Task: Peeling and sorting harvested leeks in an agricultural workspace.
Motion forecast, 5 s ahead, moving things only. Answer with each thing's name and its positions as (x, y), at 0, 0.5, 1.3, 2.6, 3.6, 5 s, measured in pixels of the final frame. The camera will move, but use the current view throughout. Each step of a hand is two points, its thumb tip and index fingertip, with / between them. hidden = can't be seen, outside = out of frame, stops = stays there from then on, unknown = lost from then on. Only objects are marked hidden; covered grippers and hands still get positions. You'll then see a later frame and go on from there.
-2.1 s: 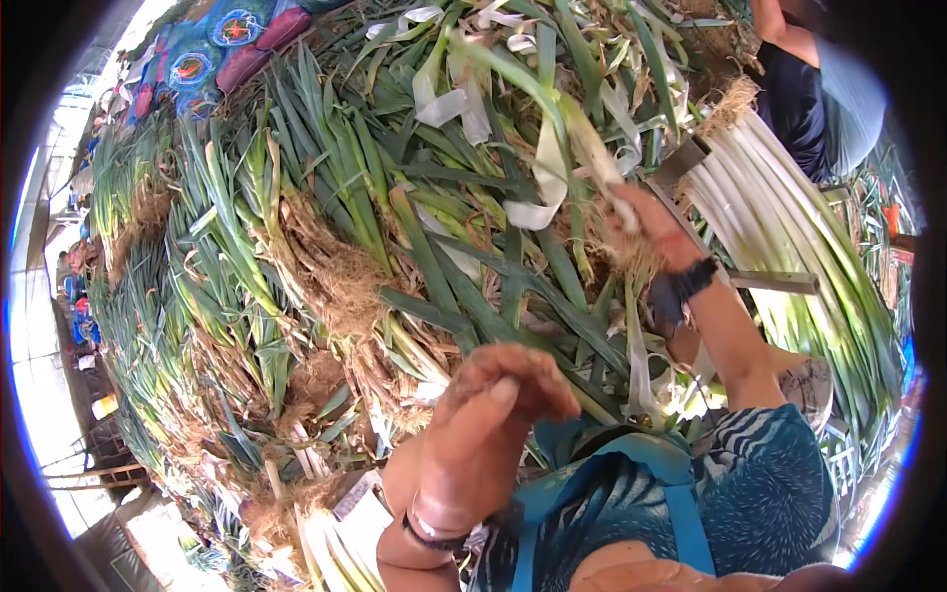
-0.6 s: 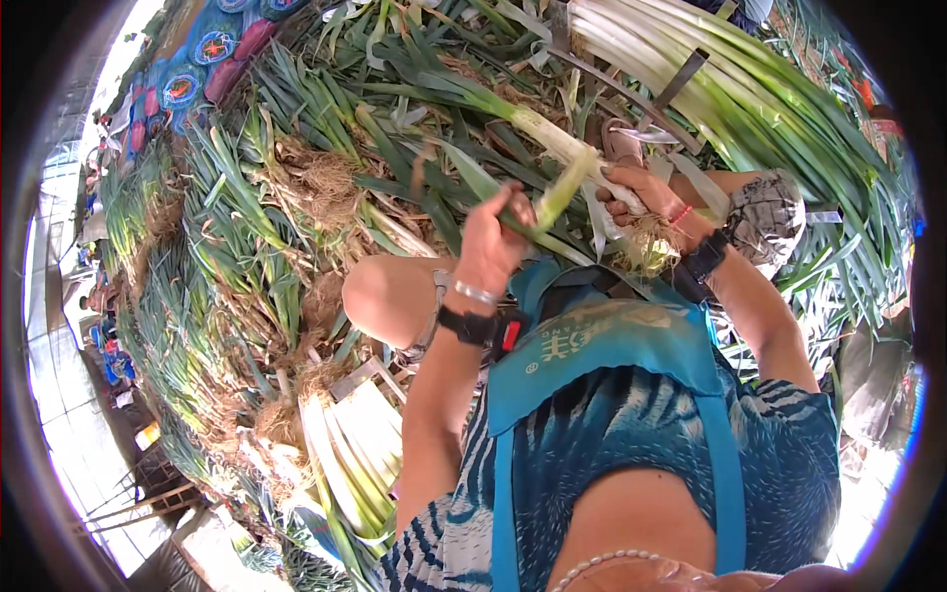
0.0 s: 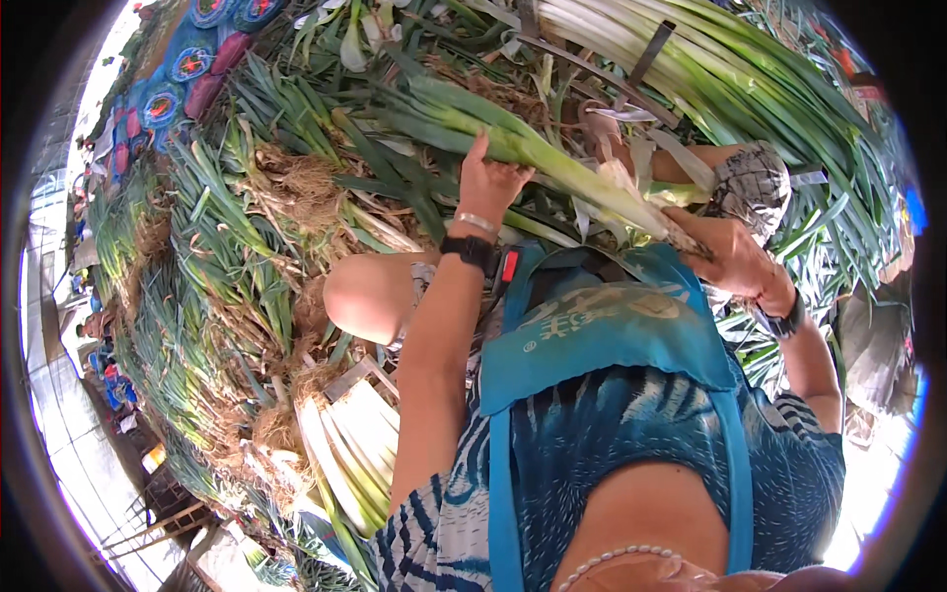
long leek with roots: (545, 158) (546, 110) (428, 66) (375, 152) (379, 119) (456, 111)
left hand: (489, 137)/(509, 138) (507, 89)/(520, 75) (356, 32)/(369, 12) (282, 123)/(303, 124) (322, 86)/(335, 83) (399, 72)/(410, 78)
right hand: (689, 252)/(668, 205) (724, 257)/(721, 205) (631, 185)/(621, 130) (576, 198)/(569, 179) (488, 201)/(481, 180) (568, 178)/(568, 189)

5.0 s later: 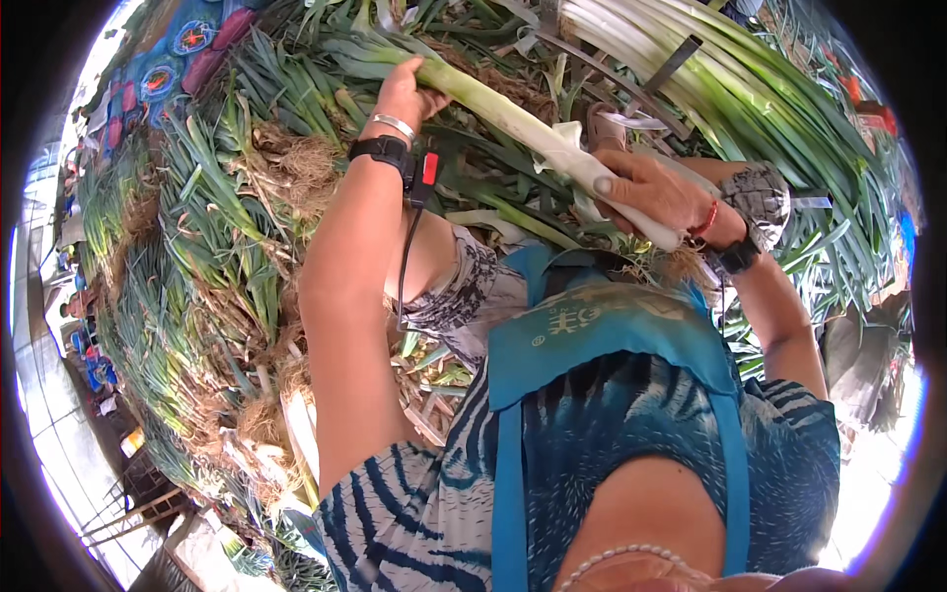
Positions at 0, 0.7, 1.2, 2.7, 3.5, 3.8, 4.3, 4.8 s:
long leek with roots: (481, 101) (390, 98) (389, 101) (437, 87) (389, 141) (386, 162) (415, 86) (433, 102)
pale leek sheath strip: hidden (553, 149) (576, 159) hidden hidden hidden hidden hidden
pale leek sheath strip: hidden hidden hidden hidden (681, 136) (791, 166) hidden hidden
left hand: (419, 55)/(430, 62) (256, 115)/(283, 101) (263, 114)/(287, 98) (393, 33)/(397, 23) (286, 114)/(304, 120) (269, 136)/(290, 133) (305, 67)/(339, 55) (349, 36)/(374, 29)
right hand: (599, 182)/(592, 193) (663, 194)/(654, 164) (590, 178)/(585, 203) (427, 43)/(427, 46) (800, 99)/(782, 82) (886, 188)/(875, 171) (529, 91)/(517, 70) (425, 127)/(430, 148)

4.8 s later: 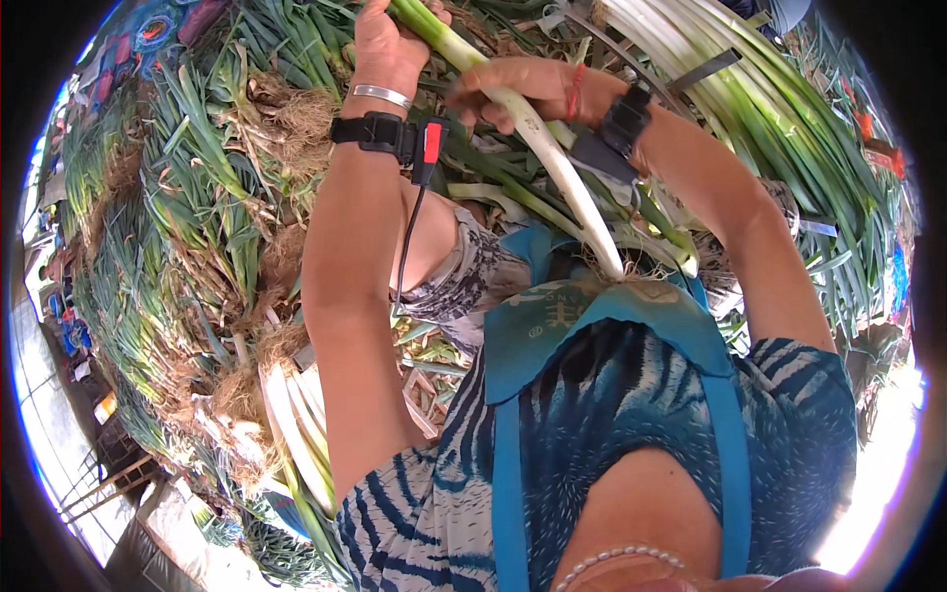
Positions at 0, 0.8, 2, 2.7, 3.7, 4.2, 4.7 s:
long leek with roots: (468, 61) (420, 54) (412, 69) (410, 54) outside hidden hidden
left hand: outside (300, 12)/(311, 18) (280, 47)/(292, 50) (308, 24)/(330, 25) outside (523, 7)/(535, 11) (555, 43)/(563, 46)
right hand: (458, 85)/(457, 109) (609, 170)/(605, 125) (726, 124)/(715, 130) (530, 98)/(536, 76) outside unknown

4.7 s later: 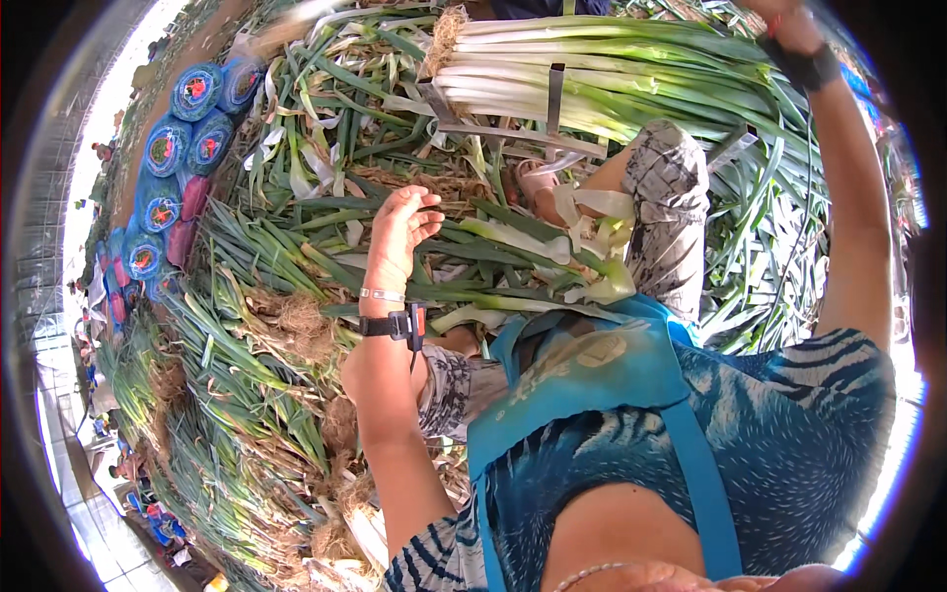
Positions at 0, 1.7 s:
long leek with roots: (303, 18) (580, 86)
left hand: (413, 195)/(422, 190) (486, 87)/(501, 82)
right hand: outside (646, 116)/(633, 84)

